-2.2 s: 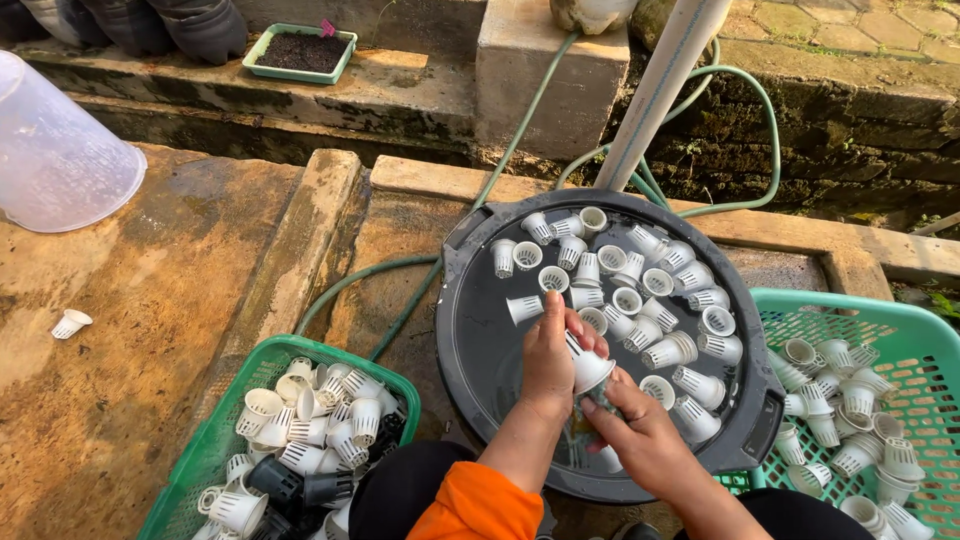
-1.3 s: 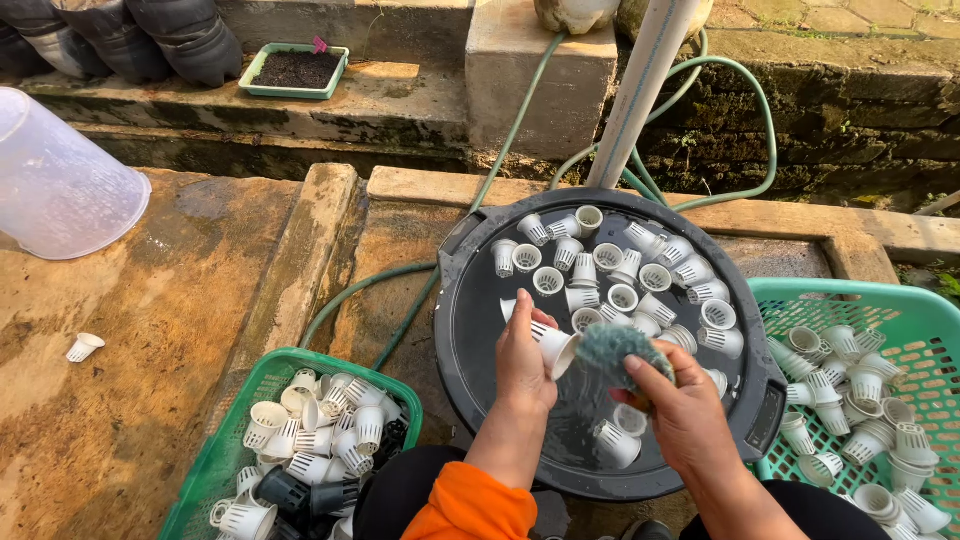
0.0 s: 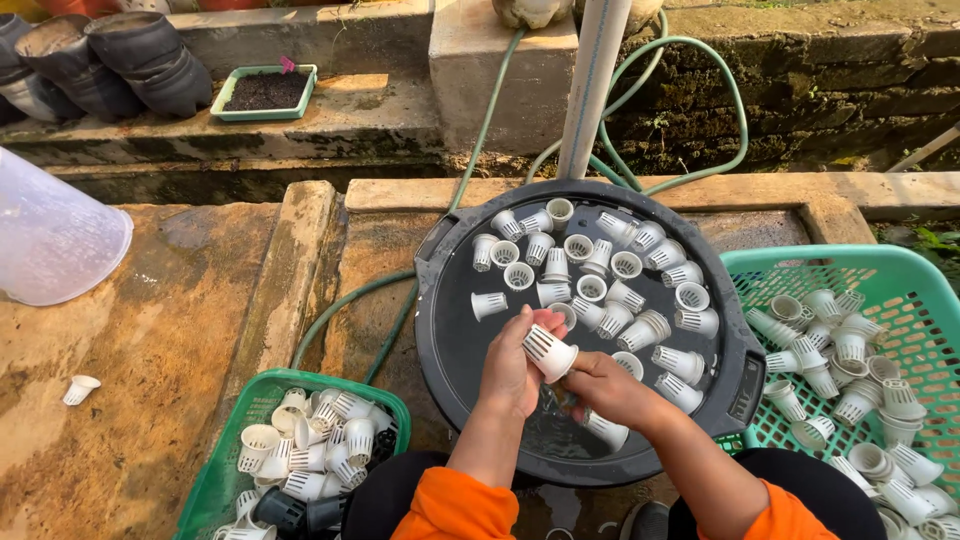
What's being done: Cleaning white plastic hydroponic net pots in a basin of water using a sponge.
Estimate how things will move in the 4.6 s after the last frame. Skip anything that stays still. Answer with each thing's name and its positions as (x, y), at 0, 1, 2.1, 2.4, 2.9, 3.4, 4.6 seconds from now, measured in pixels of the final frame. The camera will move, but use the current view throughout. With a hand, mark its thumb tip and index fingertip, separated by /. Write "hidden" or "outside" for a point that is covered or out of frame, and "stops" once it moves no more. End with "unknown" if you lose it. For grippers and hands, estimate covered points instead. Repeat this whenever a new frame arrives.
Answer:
white slotted plastic net pot: (549, 353) (560, 354) (548, 337) (540, 340) (536, 342) (513, 334) (539, 345)
yellow and green scouring sponge: (564, 393) (581, 396) (575, 341) (580, 336) (589, 329) (593, 323) (617, 327)
left hand: (523, 309)/(544, 315) (555, 310)/(546, 307) (518, 306)/(543, 311) (531, 311)/(533, 312) (511, 312)/(535, 313) (506, 315)/(501, 318) (523, 330)/(528, 318)
right hand: (564, 380)/(543, 378) (573, 391)/(559, 386) (589, 371)/(561, 342) (547, 379)/(532, 364) (601, 360)/(581, 319) (596, 338)/(592, 320) (606, 338)/(607, 318)

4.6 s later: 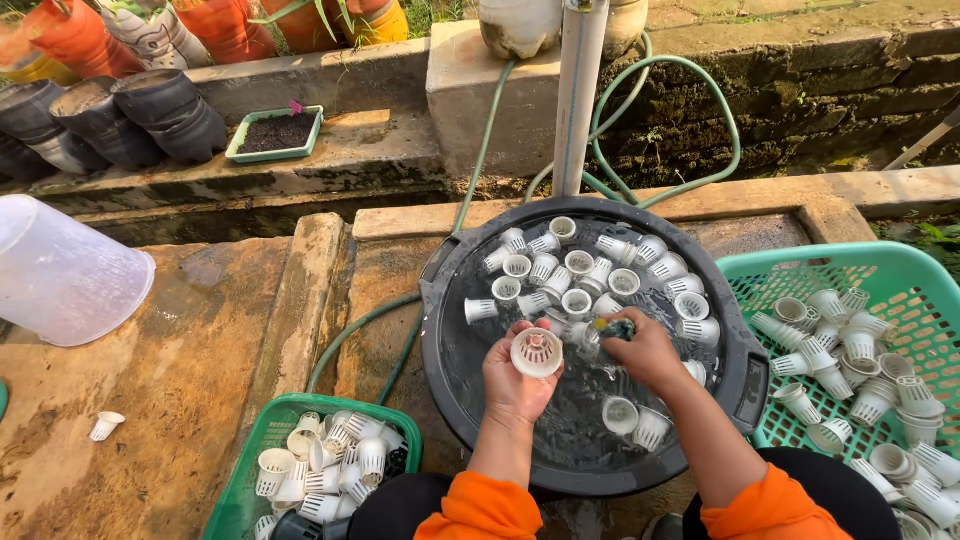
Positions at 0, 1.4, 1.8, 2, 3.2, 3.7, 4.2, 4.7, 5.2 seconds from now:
white slotted plastic net pot: (535, 353) (541, 330) (555, 321) (578, 331) (542, 329) (513, 330) (553, 380) (560, 365) (567, 377)
yellow and green scouring sponge: (612, 330) (571, 352) (601, 317) (617, 336) (609, 320) (581, 346) (584, 364) (595, 346) hidden
left hand: (519, 339)/(522, 328) (512, 319)/(528, 318) (544, 323)/(537, 300) (570, 338)/(564, 309) (507, 313)/(534, 315) (508, 323)/(489, 318) (552, 394)/(546, 376) (555, 366)/(547, 361) (563, 393)/(552, 367)
right hand: (602, 342)/(602, 322) (571, 367)/(570, 344) (592, 321)/(591, 314) (600, 336)/(591, 325) (590, 333)/(588, 305) (572, 362)/(574, 340) (590, 370)/(581, 355) (598, 356)/(590, 341) (639, 375)/(626, 362)

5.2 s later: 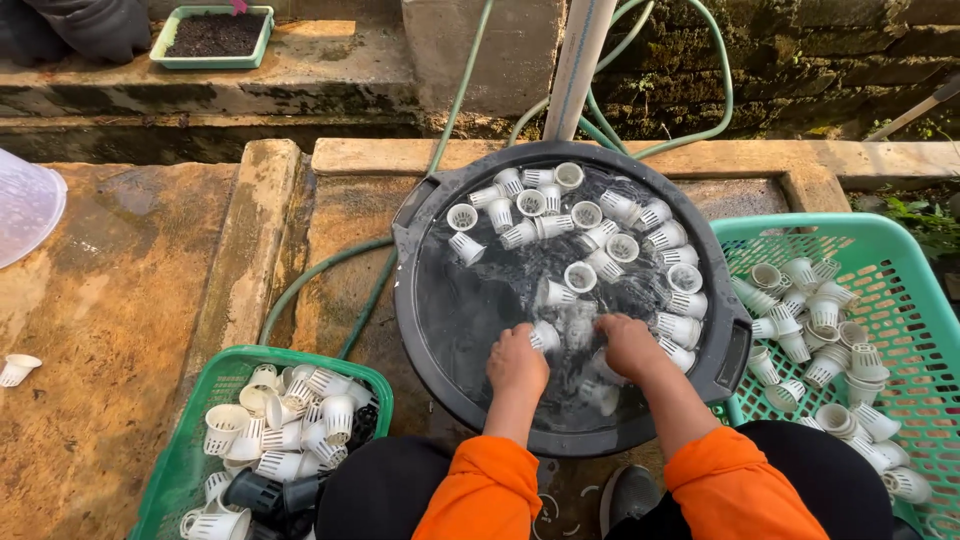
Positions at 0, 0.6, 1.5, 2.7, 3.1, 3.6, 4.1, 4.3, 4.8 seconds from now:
white slotted plastic net pot: (543, 337) (310, 291) outside hidden hidden hidden hidden hidden hidden
yellow and green scouring sponge: hidden hidden (587, 339) (603, 289) (654, 276) (632, 264) (635, 270) (633, 274) (598, 303)
white slotted plastic net pot: hidden (576, 324) (579, 309) (561, 288) (562, 286) (573, 284) (564, 274) (562, 278) (562, 286)
left hand: (538, 354)/(528, 327) (309, 305)/(279, 279) outside/(151, 528) (583, 305)/(542, 255) (584, 304)/(548, 260) (582, 287)/(558, 252) (579, 288)/(542, 248) (580, 294)/(544, 251) (586, 306)/(556, 265)
right hand: (612, 337)/(600, 323) (572, 345)/(593, 300) (576, 306)/(589, 309) (602, 292)/(611, 250) (655, 270)/(656, 256) (646, 252)/(637, 225) (626, 260)/(611, 253) (608, 284)/(618, 241) (597, 307)/(583, 265)

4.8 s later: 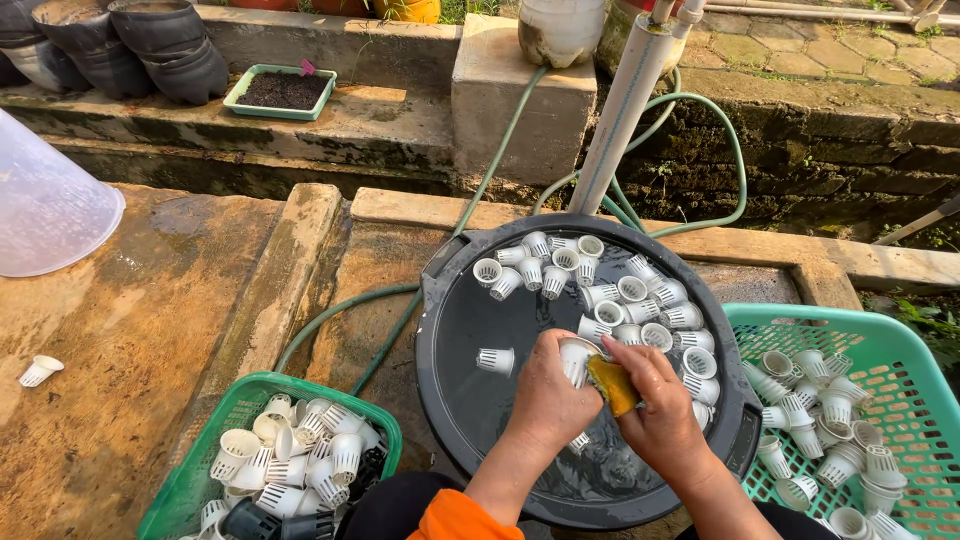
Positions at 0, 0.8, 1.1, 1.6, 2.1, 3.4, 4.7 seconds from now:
yellow and green scouring sponge: (610, 384) (630, 383) (638, 395) (627, 359) (647, 373) (637, 368) (624, 408)
white slotted plastic net pot: (576, 361) (582, 361) (584, 361) (615, 393) (603, 370) (614, 375) (582, 380)
left hand: (599, 385)/(571, 339) (602, 384)/(577, 337) (597, 389)/(598, 346) (634, 424)/(609, 338) (614, 392)/(593, 338) (607, 409)/(598, 371) (589, 412)/(585, 358)
right hand: (609, 387)/(600, 343) (612, 376)/(623, 363) (621, 380)/(641, 372) (625, 366)/(622, 345) (630, 374)/(643, 351) (630, 367)/(632, 349) (608, 408)/(600, 387)

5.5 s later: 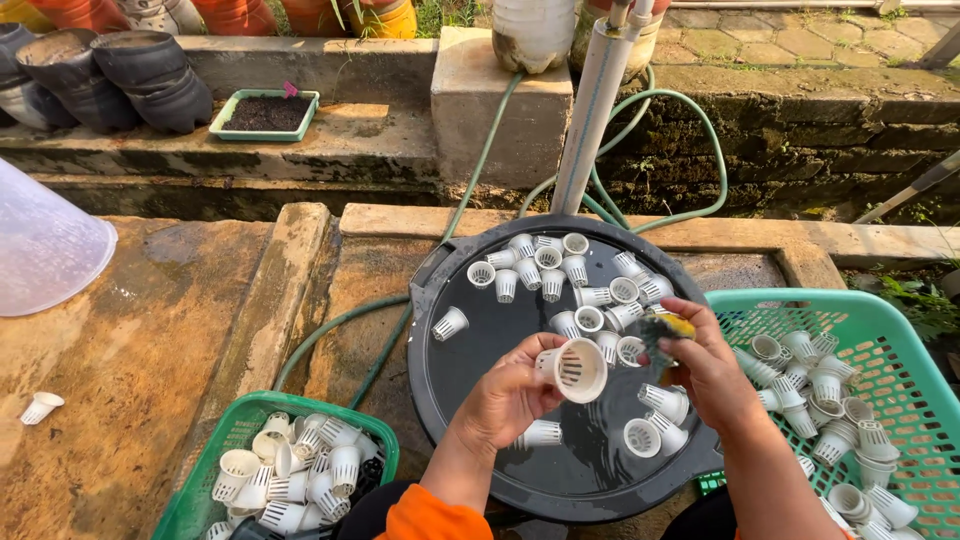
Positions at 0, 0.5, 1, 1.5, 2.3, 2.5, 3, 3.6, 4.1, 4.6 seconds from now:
yellow and green scouring sponge: (663, 336) (642, 352) (602, 358) (550, 359) (545, 402) (554, 368) (590, 391) (573, 388) (559, 386) (590, 435)
white slotted plastic net pot: (571, 369) (532, 347) (507, 345) (529, 360) (543, 363) (535, 358) (557, 356) (565, 361) (547, 369) (556, 372)
left hand: (550, 371)/(566, 346) (507, 314)/(540, 327) (479, 314)/(508, 325) (505, 328)/(553, 337) (526, 314)/(546, 341) (510, 315)/(534, 332) (529, 326)/(561, 344) (533, 336)/(553, 335) (529, 317)/(539, 326) (547, 329)/(548, 325)
right hand: (666, 338)/(665, 302) (656, 317)/(648, 319) (598, 365)/(609, 338) (548, 397)/(536, 367) (549, 418)/(520, 393) (564, 398)/(543, 375) (567, 415)/(541, 390) (558, 385)/(547, 379) (552, 411)/(541, 389) (571, 394)/(555, 403)

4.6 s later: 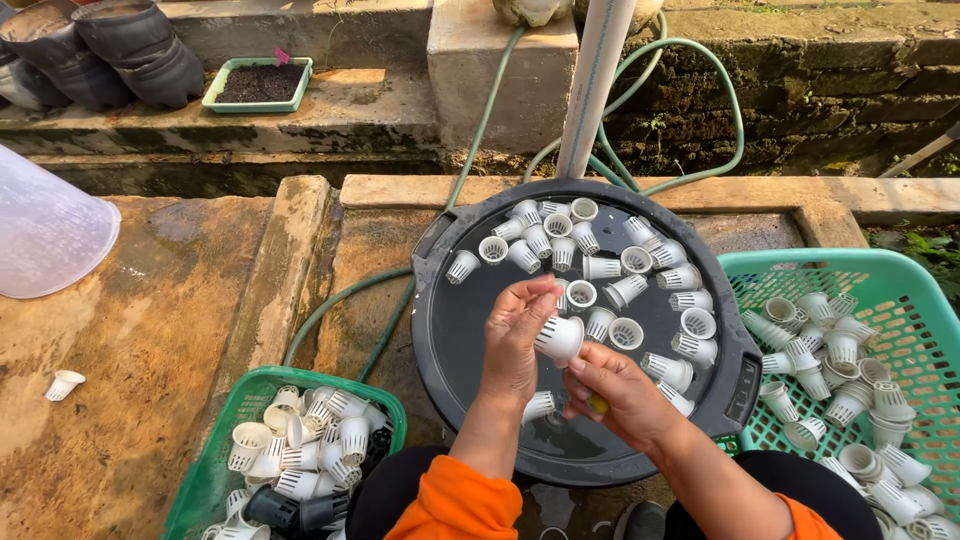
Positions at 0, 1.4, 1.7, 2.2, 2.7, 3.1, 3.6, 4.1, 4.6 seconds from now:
yellow and green scouring sponge: (595, 402) (576, 324) (548, 348) (563, 321) (619, 299) (579, 329) (579, 363) (609, 314) (614, 333)
white slotted plastic net pot: (559, 339) (545, 327) (534, 332) (534, 325) (541, 325) (548, 331) (558, 341) (536, 300) (564, 334)
left hand: (550, 295)/(551, 290) (522, 311)/(522, 304) (506, 301)/(517, 296) (510, 301)/(523, 296) (509, 291)/(530, 295) (521, 298)/(537, 305) (540, 303)/(549, 307) (543, 307)/(518, 277) (535, 289)/(554, 275)
right hand: (575, 361)/(559, 370) (585, 349)/(551, 324) (565, 373)/(540, 349) (570, 366)/(547, 327) (632, 340)/(630, 294) (570, 363)/(564, 332) (557, 377)/(550, 352) (643, 328)/(617, 313) (602, 347)/(611, 305)

